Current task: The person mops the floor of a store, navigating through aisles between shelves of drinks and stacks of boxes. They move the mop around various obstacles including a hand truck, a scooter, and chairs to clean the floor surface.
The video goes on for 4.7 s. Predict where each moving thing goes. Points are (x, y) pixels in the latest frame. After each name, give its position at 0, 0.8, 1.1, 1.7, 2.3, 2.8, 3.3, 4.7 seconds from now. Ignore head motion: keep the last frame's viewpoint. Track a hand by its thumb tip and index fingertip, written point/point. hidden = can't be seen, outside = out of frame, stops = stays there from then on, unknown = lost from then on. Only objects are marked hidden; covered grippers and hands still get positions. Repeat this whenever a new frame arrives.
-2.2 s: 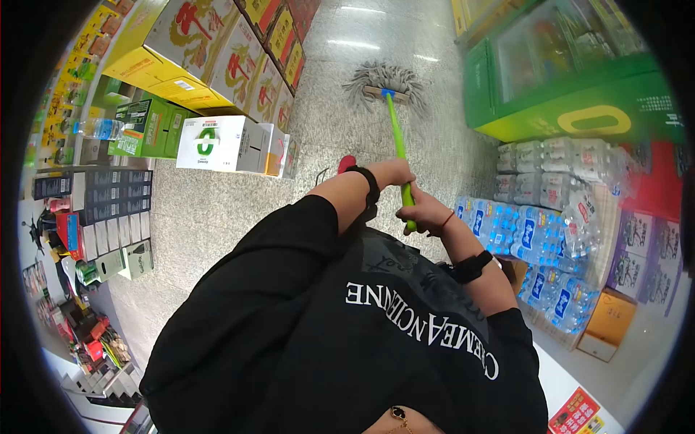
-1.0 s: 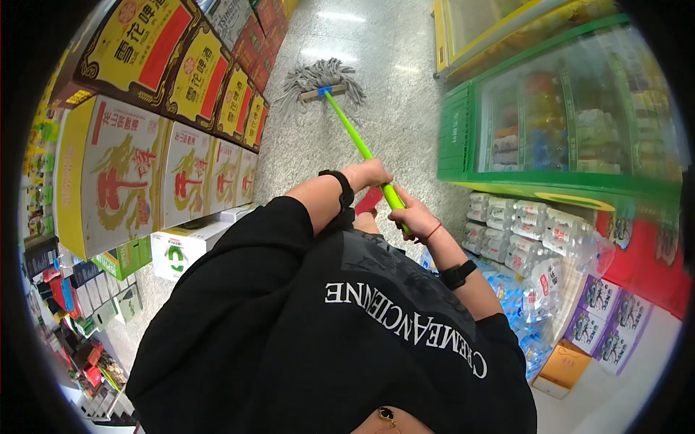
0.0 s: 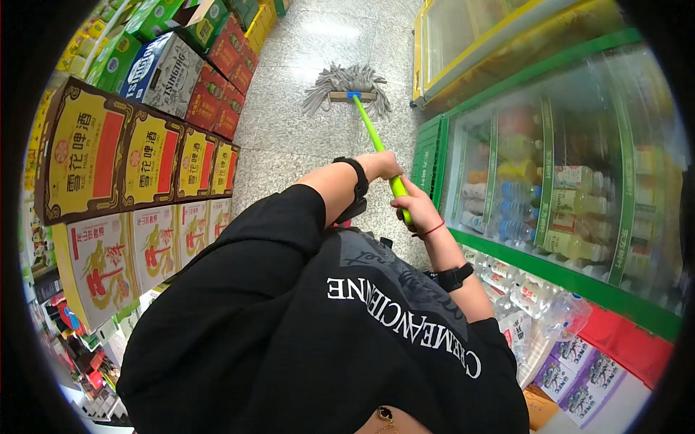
string mop with green handle: (369, 127) (357, 17) (350, 2) outside outside outside outside outside
left hand: (400, 176)/(388, 175) (369, 38)/(361, 50) (341, 14)/(340, 18) outside outside outside outside outside
right hand: (393, 201)/(394, 179) (346, 38)/(348, 44) (343, 18)/(338, 29) outside outside outside outside outside

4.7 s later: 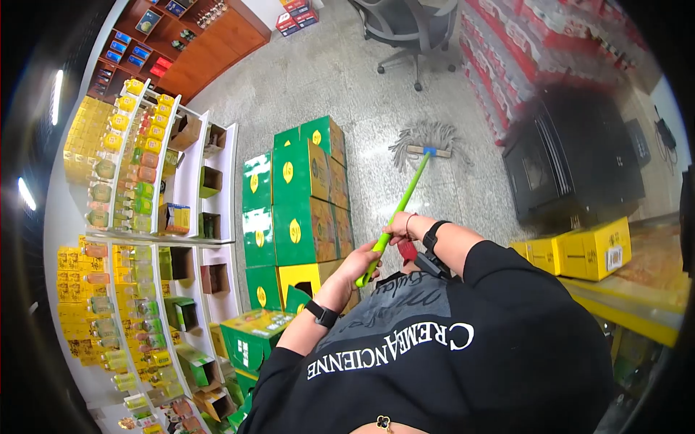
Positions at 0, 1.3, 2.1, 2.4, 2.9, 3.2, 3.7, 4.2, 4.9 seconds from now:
string mop with green handle: (415, 180) (335, 71) (321, 42) (309, 34) (304, 25) (304, 17) outside outside outside
left hand: (380, 253)/(384, 242) (315, 105)/(317, 107) (309, 57)/(312, 61) (296, 43)/(300, 46) (284, 35)/(289, 37) (282, 25)/(287, 28) (282, 10)/(286, 13) outside/(292, 2) outside
right hand: (382, 229)/(386, 238) (322, 115)/(329, 119) (313, 71)/(320, 75) (309, 65)/(313, 68) (296, 55)/(301, 56) (295, 46)/(299, 48) (290, 21)/(294, 24) (296, 9)/(299, 11) outside

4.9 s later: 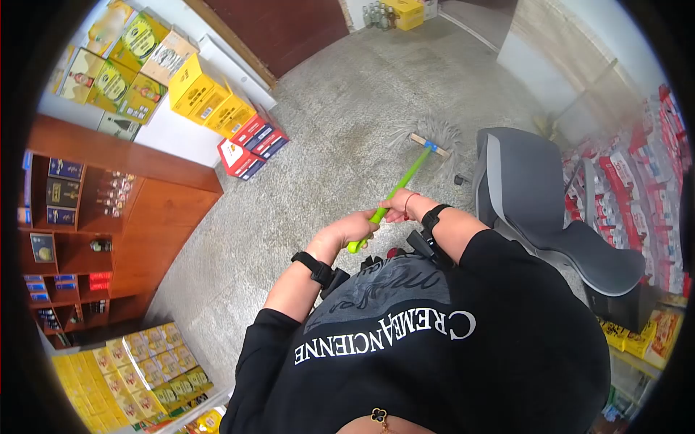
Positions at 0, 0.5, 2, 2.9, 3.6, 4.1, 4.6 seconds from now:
string mop with green handle: (413, 169) (421, 131) (429, 19) outside outside outside outside
left hand: (379, 227)/(381, 215) (377, 171)/(382, 164) (396, 22)/(401, 26) (389, 2)/(392, 6) outside outside outside
right hand: (378, 206)/(384, 214) (381, 160)/(385, 171) (402, 35)/(404, 40) (393, 14)/(395, 18) outside/(383, 7) outside/(361, 3) outside

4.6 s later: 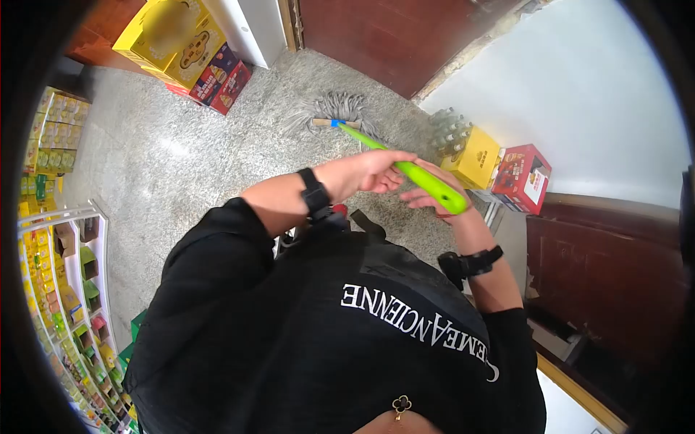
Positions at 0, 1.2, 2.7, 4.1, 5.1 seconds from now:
string mop with green handle: (367, 140) (373, 195) (138, 143) (83, 158) (70, 129)
left hand: (413, 157)/(409, 173) (408, 187)/(409, 194) (169, 120)/(172, 129) (98, 141)/(101, 144) (81, 117)/(81, 119)
right hand: (428, 164)/(412, 161) (462, 234)/(451, 211) (167, 134)/(168, 128) (90, 150)/(93, 147) (76, 118)/(79, 117)

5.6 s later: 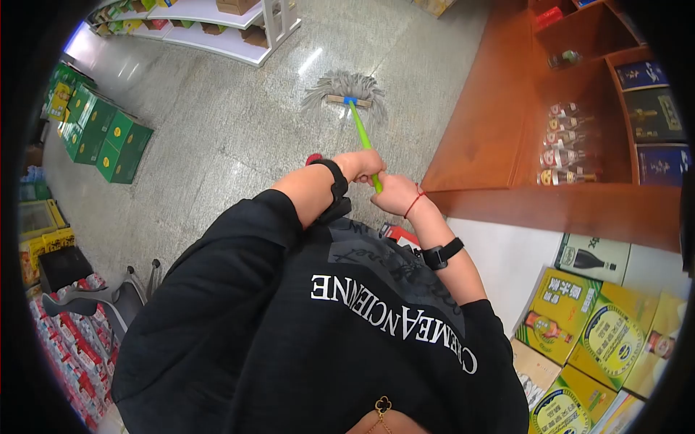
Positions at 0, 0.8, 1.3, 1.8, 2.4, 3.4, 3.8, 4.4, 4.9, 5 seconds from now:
string mop with green handle: (359, 126) (365, 22) (393, 2) outside outside outside outside outside outside outside
left hand: (384, 170)/(377, 178) (390, 61)/(383, 67) (414, 32)/(409, 36) (431, 9)/(426, 12) outside outside outside outside outside outside
right hand: (377, 196)/(382, 185) (387, 66)/(387, 64) (416, 33)/(415, 32) (436, 10)/(432, 10) outside outside outside outside outside outside

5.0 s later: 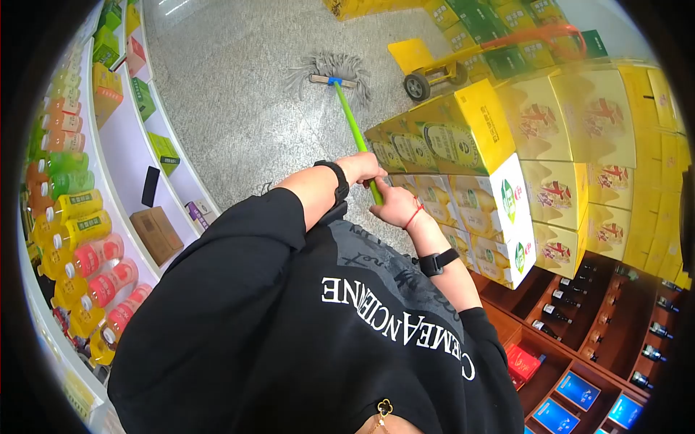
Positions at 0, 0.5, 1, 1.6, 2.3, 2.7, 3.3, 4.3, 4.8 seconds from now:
string mop with green handle: (349, 113) (363, 57) (354, 5) outside outside outside outside hidden hidden
left hand: (386, 173)/(374, 180) (393, 110)/(386, 111) (383, 42)/(377, 45) outside outside outside outside outside outside
right hand: (376, 208)/(379, 178) (398, 125)/(397, 104) (393, 47)/(387, 34) outside outside outside outside unknown

